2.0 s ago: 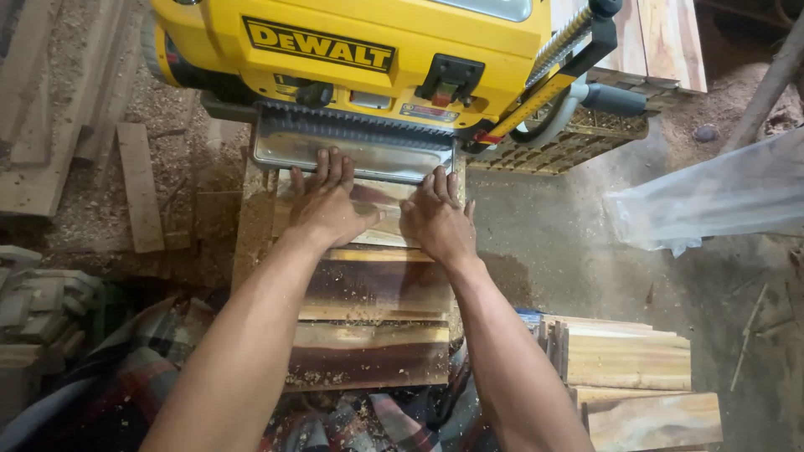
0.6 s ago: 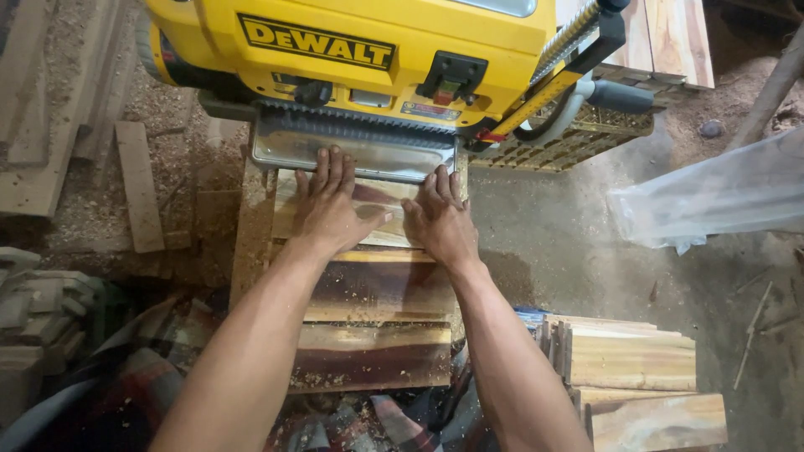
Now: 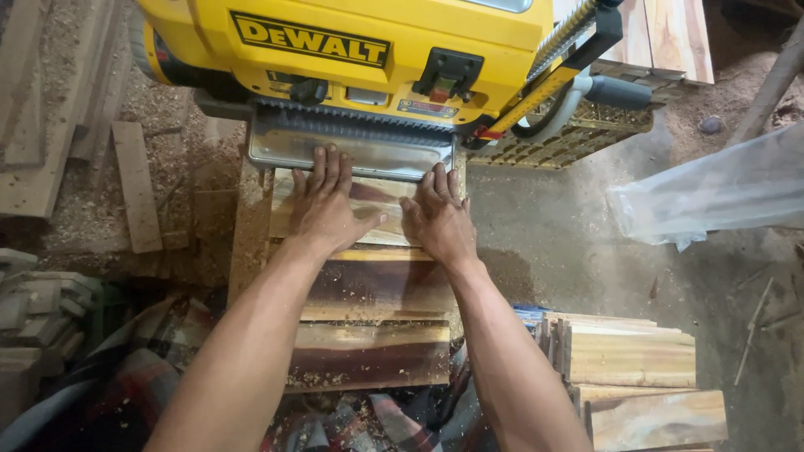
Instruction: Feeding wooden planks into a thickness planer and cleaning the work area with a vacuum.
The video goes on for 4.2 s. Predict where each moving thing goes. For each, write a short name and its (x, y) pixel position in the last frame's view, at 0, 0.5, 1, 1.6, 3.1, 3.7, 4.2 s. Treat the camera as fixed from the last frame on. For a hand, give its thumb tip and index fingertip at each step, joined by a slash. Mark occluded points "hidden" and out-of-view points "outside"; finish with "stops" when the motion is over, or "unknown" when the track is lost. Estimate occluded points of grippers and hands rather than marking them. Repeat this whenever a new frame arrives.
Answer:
left hand: (385, 215)/(346, 159) (387, 216)/(346, 160) (381, 216)/(345, 157) (287, 195)/(253, 155) (427, 226)/(395, 176) (417, 225)/(390, 178) (258, 238)/(238, 215)
right hand: (402, 202)/(427, 173) (402, 200)/(425, 172) (402, 198)/(423, 169) (253, 259)/(265, 209) (589, 51)/(563, 59) (523, 168)/(551, 153) (200, 223)/(178, 171)

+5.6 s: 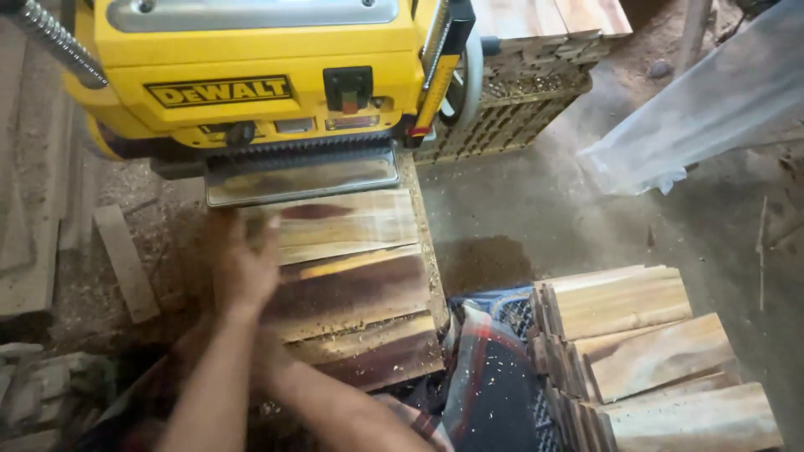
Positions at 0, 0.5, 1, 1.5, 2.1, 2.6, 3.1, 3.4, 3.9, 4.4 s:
pale wooden plank: (691, 422) (691, 422) (691, 422) (717, 423) outside (583, 309) (351, 247) (346, 241) (337, 178) (342, 163)
left hand: (275, 218)/(244, 210) (358, 276)/(332, 235) (361, 256)/(307, 231) (611, 400)/(613, 383) outside/(688, 442) (527, 327)/(515, 304) (372, 311)/(334, 283) (357, 335)/(330, 289) (337, 233)/(320, 203) (330, 224)/(301, 190)
right hand: (236, 280)/(237, 281) (419, 234)/(455, 211) (502, 295)/(513, 258) (627, 410)/(679, 432) (676, 445)/(697, 438) (563, 367)/(576, 332) (381, 308)/(393, 274) (378, 323)/(382, 286) (369, 220)/(366, 201) (357, 221)/(379, 171)

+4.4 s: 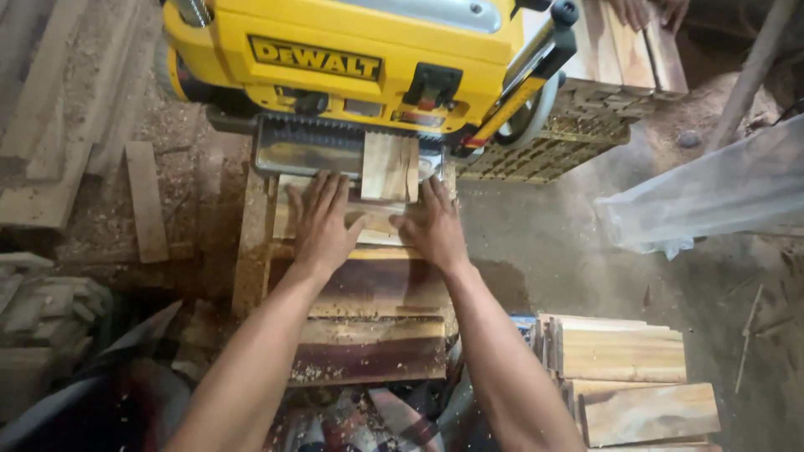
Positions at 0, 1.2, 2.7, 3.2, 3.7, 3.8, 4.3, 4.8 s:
pale wooden plank: (389, 163) (388, 143) hidden hidden hidden hidden hidden hidden
left hand: (365, 219)/(346, 180) (372, 158)/(339, 160) (383, 228)/(351, 177) (391, 225)/(352, 177) (386, 227)/(352, 177) (384, 228)/(353, 177) (377, 223)/(354, 175) (372, 222)/(353, 177)
right hand: (391, 222)/(422, 178) (409, 165)/(424, 172) (388, 212)/(402, 175) (384, 210)/(403, 178) (382, 206)/(402, 178) (383, 202)/(403, 176) (382, 204)/(403, 174) (392, 261)/(402, 226)

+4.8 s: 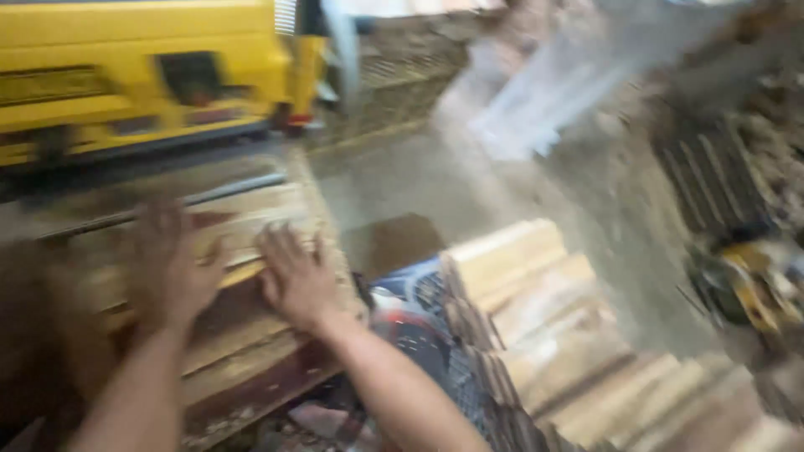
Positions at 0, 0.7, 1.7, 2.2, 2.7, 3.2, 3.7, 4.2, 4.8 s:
dark brown wooden plank: (568, 359) (616, 362) (585, 349) (439, 295) (229, 276) (197, 216) (187, 173) (195, 182) (195, 182)
left hand: (223, 244)/(178, 205) (518, 350)/(512, 329) (540, 368)/(539, 341) (411, 348)/(391, 308) (277, 344)/(226, 302) (235, 282)/(198, 250) (198, 211)/(148, 196) (263, 323)/(238, 304) (262, 338)/(199, 296)
right hand: (264, 275)/(258, 237) (497, 358)/(535, 338) (549, 399)/(567, 380) (435, 367)/(446, 316) (283, 349)/(284, 284) (245, 276)/(246, 231) (240, 210)/(252, 162) (305, 293)/(310, 259) (269, 319)/(287, 263)

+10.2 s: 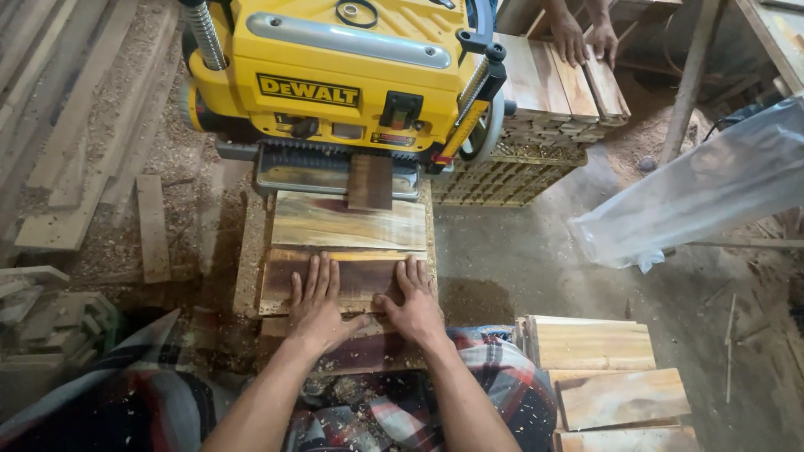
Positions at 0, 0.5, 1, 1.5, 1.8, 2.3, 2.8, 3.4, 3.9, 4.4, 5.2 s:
dark brown wooden plank: (371, 181) (371, 181) (371, 181) (372, 178) (372, 175) (371, 166) (374, 160) (370, 159) (370, 154) hidden hidden
left hand: (368, 317)/(336, 261) (370, 316)/(336, 262) (371, 315)/(337, 261) (367, 215)/(350, 192) (364, 204)/(343, 194) (366, 184)/(343, 180) (369, 171)/(342, 170) (373, 208)/(359, 174) (372, 205)/(357, 163) (370, 218)/(354, 174) (380, 232)/(337, 193)
right hand: (376, 298)/(400, 262) (376, 299)/(400, 262) (378, 297)/(401, 262) (383, 223)/(407, 188) (379, 201)/(397, 199) (385, 187)/(405, 191) (492, 187)/(543, 167) (376, 207)/(384, 178) (376, 206)/(386, 165) (374, 215)/(390, 175) (374, 233)/(399, 191)

